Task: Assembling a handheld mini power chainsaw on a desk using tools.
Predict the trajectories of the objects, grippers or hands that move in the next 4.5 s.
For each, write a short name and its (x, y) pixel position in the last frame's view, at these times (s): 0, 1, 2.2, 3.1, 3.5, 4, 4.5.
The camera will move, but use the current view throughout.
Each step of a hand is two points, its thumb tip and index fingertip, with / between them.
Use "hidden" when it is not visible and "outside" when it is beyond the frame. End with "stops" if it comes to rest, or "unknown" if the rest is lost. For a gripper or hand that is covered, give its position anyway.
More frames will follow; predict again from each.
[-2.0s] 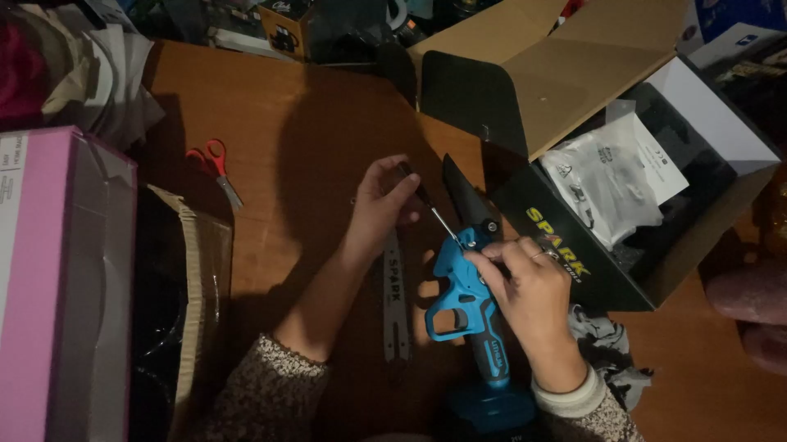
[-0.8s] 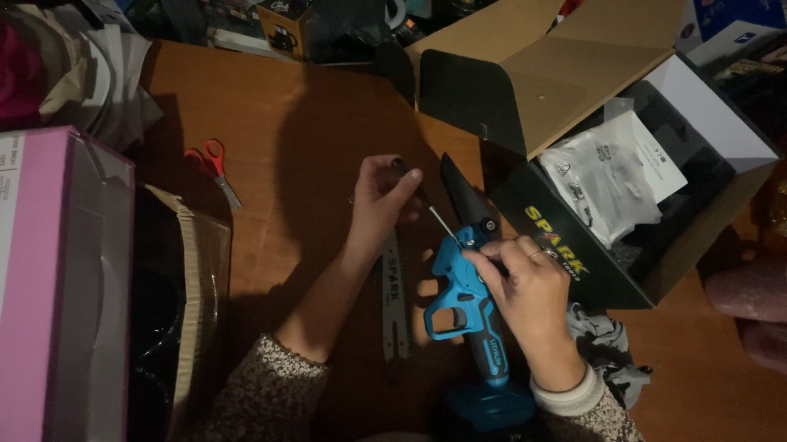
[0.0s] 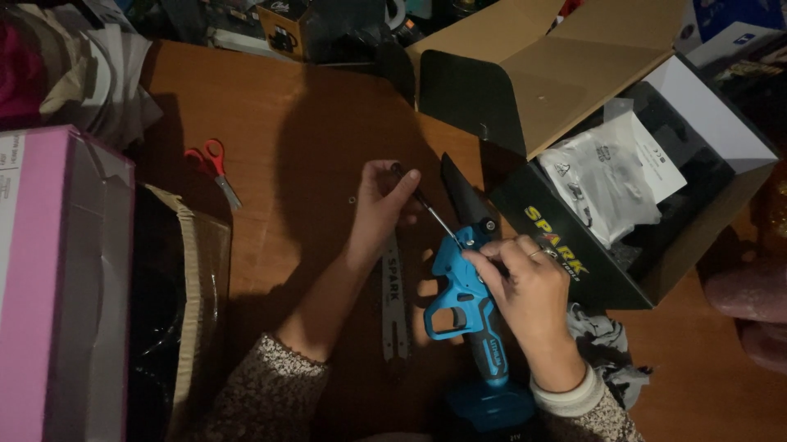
left hand: (415, 171)/(398, 170) (415, 171)/(398, 168) (427, 173)/(416, 147) (429, 175)/(413, 139) stops

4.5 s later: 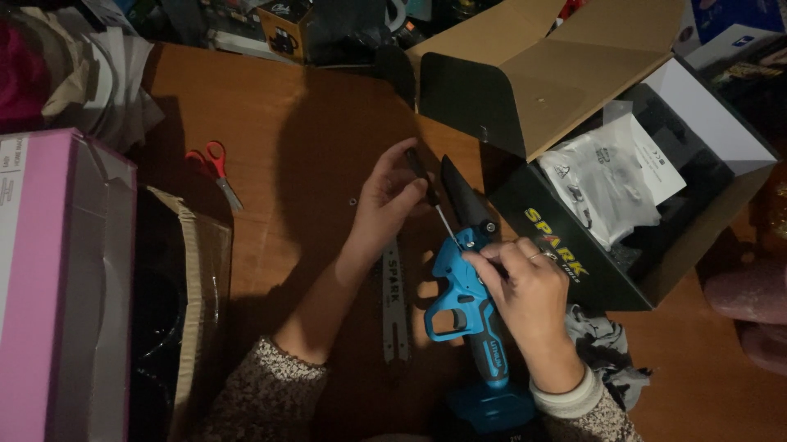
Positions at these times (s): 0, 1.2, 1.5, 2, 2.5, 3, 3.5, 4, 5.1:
black-handled screwdriver: (434, 199) (435, 199) (436, 200) (437, 202) (434, 200) (415, 214) (415, 223) hidden (412, 261)
left hand: (426, 180)/(415, 141) (428, 184)/(414, 138) (427, 184)/(416, 138) (433, 185)/(420, 140) (424, 181)/(407, 142) (414, 201)/(410, 164) (419, 215)/(416, 182) (449, 228)/(452, 216) (444, 241)/(451, 236)
right hand: (470, 256)/(488, 257) (469, 254)/(488, 258) (470, 255)/(488, 257) (491, 275)/(481, 267) (486, 287)/(473, 273) (487, 268)/(473, 253) (476, 266)/(473, 258) (469, 260)/(475, 254) (466, 263)/(468, 252)

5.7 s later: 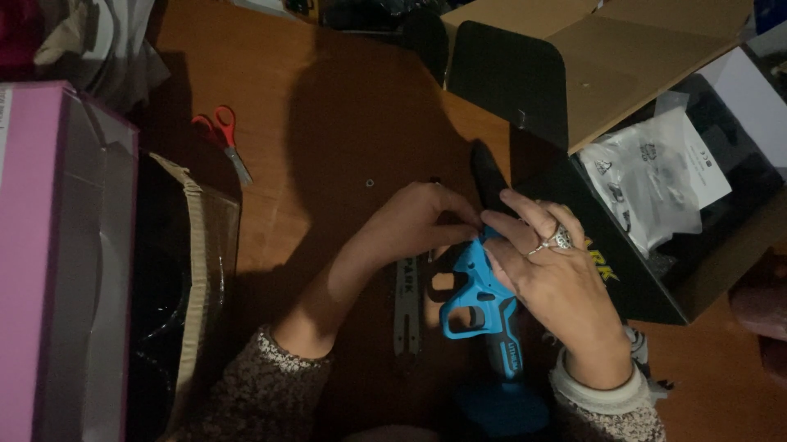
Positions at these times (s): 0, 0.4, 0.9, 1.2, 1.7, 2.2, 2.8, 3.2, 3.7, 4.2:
right hand: (490, 257)/(492, 240) (493, 259)/(495, 241) (496, 261)/(492, 247) (488, 254)/(491, 239) (491, 257)/(495, 246) (493, 259)/(489, 240) (488, 257)/(493, 243) (500, 261)/(505, 250) (490, 251)/(500, 241) (502, 252)/(511, 251)

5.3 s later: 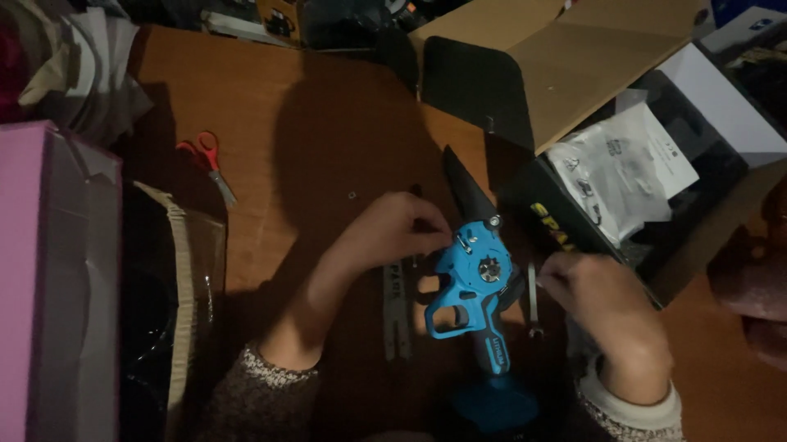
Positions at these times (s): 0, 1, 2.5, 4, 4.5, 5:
silver combination wrench: (532, 295) (548, 278) hidden (430, 228) (428, 224) (477, 267)
right hand: (547, 281)/(546, 273) (568, 311)/(578, 302) (510, 235)/(487, 244) (546, 231)/(512, 240) (516, 258)/(488, 249) (490, 299)/(492, 284)

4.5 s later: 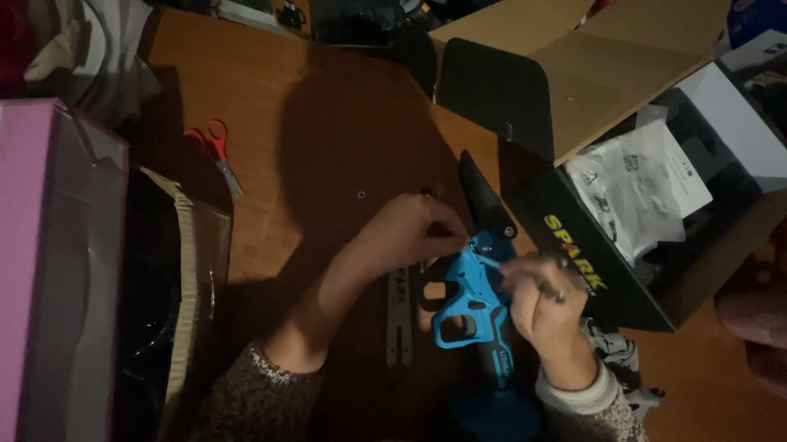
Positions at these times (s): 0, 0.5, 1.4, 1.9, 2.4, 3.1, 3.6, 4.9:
silver combination wrench: (516, 274) (507, 302) (498, 303) (498, 302) (504, 302) (541, 308) (529, 306) (518, 308)
left hand: (464, 247)/(467, 238) (453, 251)/(458, 248) (452, 252)/(453, 245) (453, 253)/(455, 248) (455, 253)/(458, 247) stops
right hand: (526, 272)/(497, 261) (496, 311)/(498, 296) (492, 300)/(499, 302) (492, 311)/(498, 306) (508, 301)/(505, 308) (536, 318)/(548, 304) (513, 312)/(532, 302) (509, 319)/(532, 317)

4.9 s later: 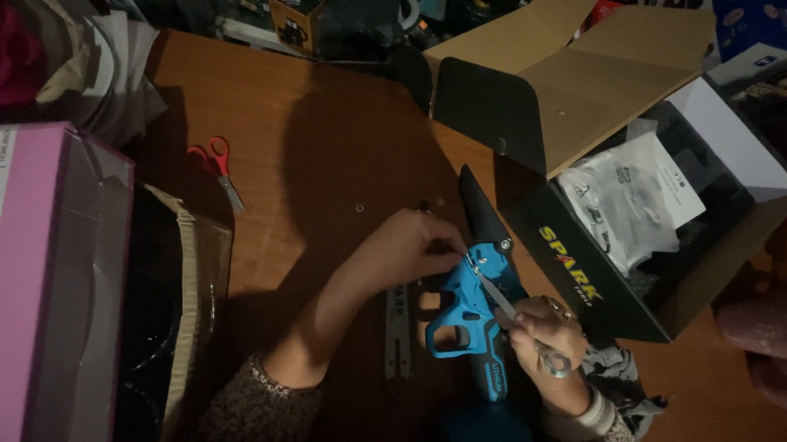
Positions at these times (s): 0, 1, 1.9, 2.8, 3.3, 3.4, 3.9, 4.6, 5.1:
silver combination wrench: (516, 318) (519, 317) (529, 259) (446, 201) (451, 205) stops
left hand: (452, 263)/(461, 258) (454, 261)/(462, 256) (487, 277)/(502, 251) (461, 226)/(459, 219) (465, 235)/(463, 226) (463, 235)/(462, 228) stops
right hand: (507, 328)/(531, 326) (500, 327)/(523, 317) (505, 255)/(514, 256) (490, 287)/(484, 271) (507, 295)/(484, 269) (498, 289)/(485, 271) (496, 291)/(494, 272) (497, 292)/(495, 273) (498, 293)/(489, 270)

